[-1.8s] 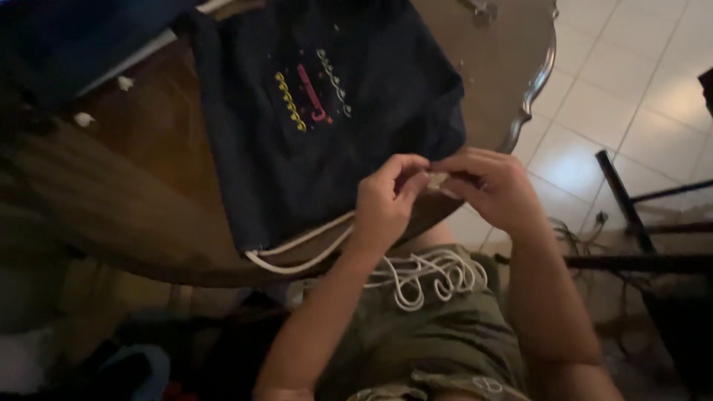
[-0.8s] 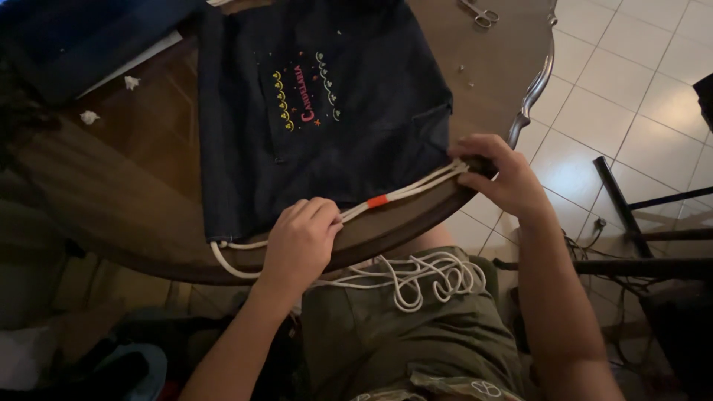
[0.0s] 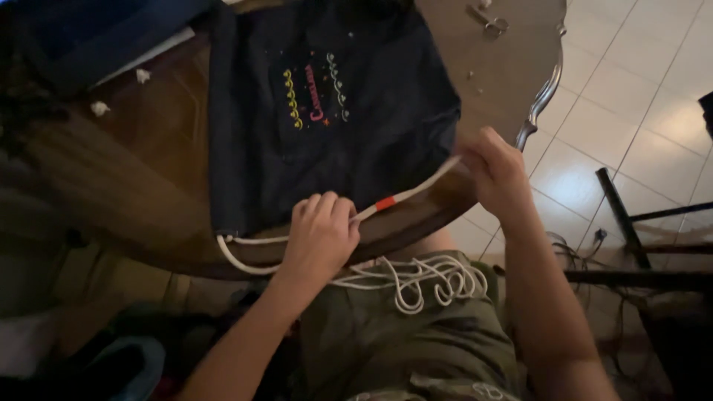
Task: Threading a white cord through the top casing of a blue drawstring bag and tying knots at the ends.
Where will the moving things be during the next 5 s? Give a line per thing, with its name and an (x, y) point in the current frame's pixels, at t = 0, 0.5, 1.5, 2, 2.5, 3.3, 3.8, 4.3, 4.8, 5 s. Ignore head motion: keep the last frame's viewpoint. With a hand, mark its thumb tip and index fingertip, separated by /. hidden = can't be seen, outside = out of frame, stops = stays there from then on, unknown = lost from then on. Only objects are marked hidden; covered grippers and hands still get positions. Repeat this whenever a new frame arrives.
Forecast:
white cord with orange tape: (377, 207) (360, 210) (350, 180) (352, 157) (347, 170) (355, 150) (357, 151) (358, 151) (352, 166) (353, 166)
small metal scissors: (489, 22) (489, 22) (489, 21) outside (470, 28) (403, 97) (406, 103) (410, 104) (411, 109) (412, 112)
frayed white cord knot scrap: hidden hidden (394, 119) (386, 95) (379, 90) (374, 90) (388, 93) (394, 97) stops
left hand: (356, 224)/(348, 217) (293, 250)/(285, 241) (393, 129)/(406, 134) (391, 105)/(391, 109) (384, 85)/(382, 110) (382, 98)/(381, 94) (389, 100)/(386, 97) (395, 103)/(392, 103) (396, 104)/(398, 106) (395, 105)/(397, 107)
right hand: (460, 152)/(458, 151) (405, 183)/(403, 183) (495, 35)/(499, 20) (491, 19)/(500, 18) (451, 43)/(443, 46) (413, 139)/(410, 122) (415, 134)/(404, 115) (420, 134)/(409, 117) (417, 142)/(411, 126) (415, 142)/(409, 123)

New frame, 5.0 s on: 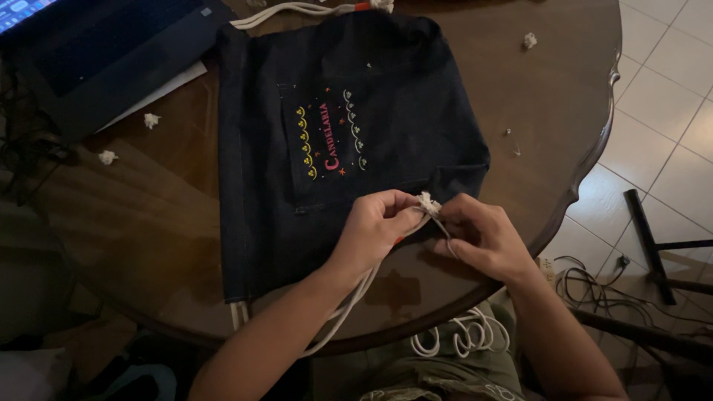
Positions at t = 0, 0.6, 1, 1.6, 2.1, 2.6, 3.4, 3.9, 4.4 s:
small metal scissors: (442, 228) (443, 229) (444, 231) (443, 230) (443, 231) (501, 186) (531, 94) (518, 122) (518, 122)
frayed white cord knot scrap: (427, 200) (426, 202) (427, 203) (425, 204) (427, 207) (420, 204) (512, 124) stops
left hand: (422, 210)/(424, 206) (423, 211)/(427, 210) (421, 210)/(424, 209) (422, 212)/(425, 211) (424, 214)/(427, 213) (426, 220)/(426, 217) (391, 209)/(405, 191) (423, 189)/(421, 190) (477, 140)/(489, 127)
right hand: (442, 250)/(436, 225) (444, 243)/(431, 219) (443, 251)/(435, 225) (450, 245)/(433, 222) (450, 246)/(432, 222) (478, 214)/(483, 189) (550, 113)/(545, 110) (499, 291)/(496, 287) (548, 251)/(532, 242)

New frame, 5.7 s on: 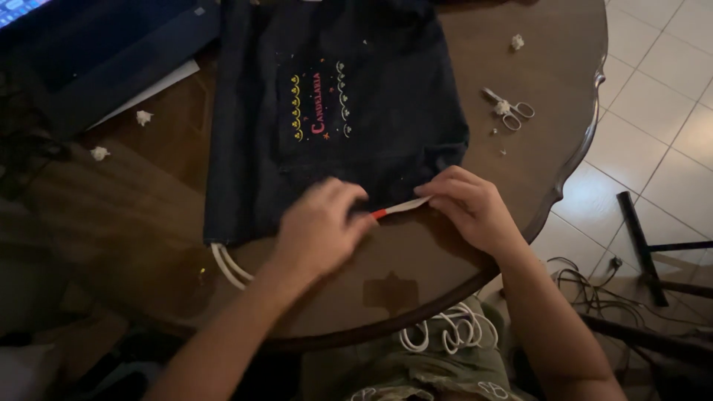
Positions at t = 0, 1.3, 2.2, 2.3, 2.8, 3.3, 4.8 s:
white cord with orange tape: (377, 214) (363, 161) (304, 232) (304, 232) (305, 236) (307, 231) (365, 213)
left hand: (372, 220)/(364, 196) (375, 160)/(392, 154) (392, 204)/(393, 192) (393, 208)/(393, 196) (387, 207)/(390, 204) (391, 193)/(397, 192) (383, 183)/(399, 182)
right hand: (428, 199)/(421, 191) (423, 175)/(418, 174) (393, 187)/(389, 184) (390, 185)/(387, 182) (392, 183)/(388, 181) (395, 193)/(394, 192) (392, 181)/(380, 178)

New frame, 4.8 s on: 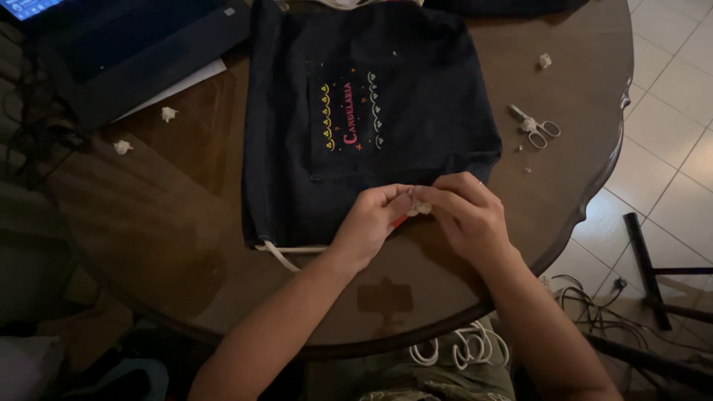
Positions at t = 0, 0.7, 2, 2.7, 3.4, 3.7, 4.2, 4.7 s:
white cord with orange tape: (396, 224) (333, 245) (344, 241) (354, 237) (352, 223) (350, 221) (352, 219) (358, 231)
left hand: (417, 195)/(432, 195) (428, 208)/(428, 205) (434, 216)/(432, 212) (455, 223)/(432, 237) (444, 201)/(421, 229) (442, 199)/(409, 228) (449, 197)/(419, 225) (471, 237)/(475, 222)
right hand: (428, 194)/(417, 191) (460, 180)/(460, 180) (435, 224)/(442, 190) (455, 234)/(463, 226) (442, 226)/(448, 188) (451, 227)/(456, 223) (479, 226)/(475, 250) (475, 228)/(466, 247)

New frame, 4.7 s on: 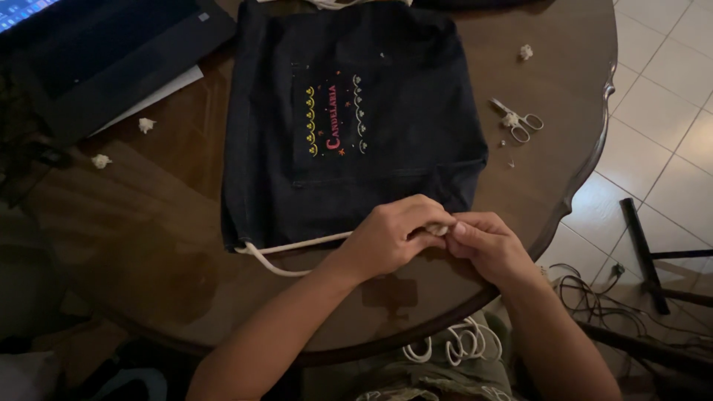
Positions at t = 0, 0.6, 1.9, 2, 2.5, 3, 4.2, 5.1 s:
white cord with orange tape: (342, 236) (338, 235) (338, 232) (338, 234) (343, 220) (342, 220) (344, 227) (354, 235)
left hand: (454, 237)/(456, 222) (441, 234)/(441, 218) (431, 226)/(424, 233) (434, 225)/(431, 230) (415, 200)/(434, 190) (411, 200)/(427, 190) (427, 222)/(433, 210) (433, 232)/(434, 228)
right hand: (459, 227)/(452, 246) (448, 230)/(442, 240) (446, 244)/(441, 237) (447, 241)/(444, 237) (423, 268)/(432, 278) (418, 286)/(430, 293) (430, 267)/(419, 287) (442, 290)/(429, 297)

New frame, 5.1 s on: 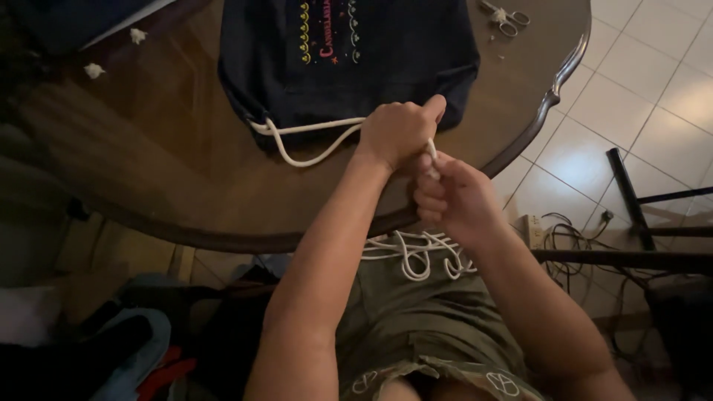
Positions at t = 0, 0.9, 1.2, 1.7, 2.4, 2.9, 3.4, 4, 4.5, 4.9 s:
white cord with orange tape: (354, 124) (358, 123) (359, 122) (371, 138) (365, 143) (362, 139) (366, 127) (360, 139) (358, 146) (349, 145)
left hand: (429, 121)/(430, 121) (429, 121)/(437, 121) (429, 120)/(439, 121) (446, 158)/(463, 148) (453, 139)/(451, 115) (439, 83)/(422, 101) (443, 98)/(422, 114) (458, 130)/(439, 139) (434, 127)/(444, 127) (419, 120)/(425, 104)
right hand: (439, 159)/(428, 168) (444, 172)/(437, 193) (444, 178)/(435, 199) (481, 159)/(464, 181) (448, 170)/(440, 160) (426, 146)/(433, 170) (436, 164)/(444, 194) (466, 145)/(452, 172) (438, 145)/(450, 128) (435, 164)/(441, 186)

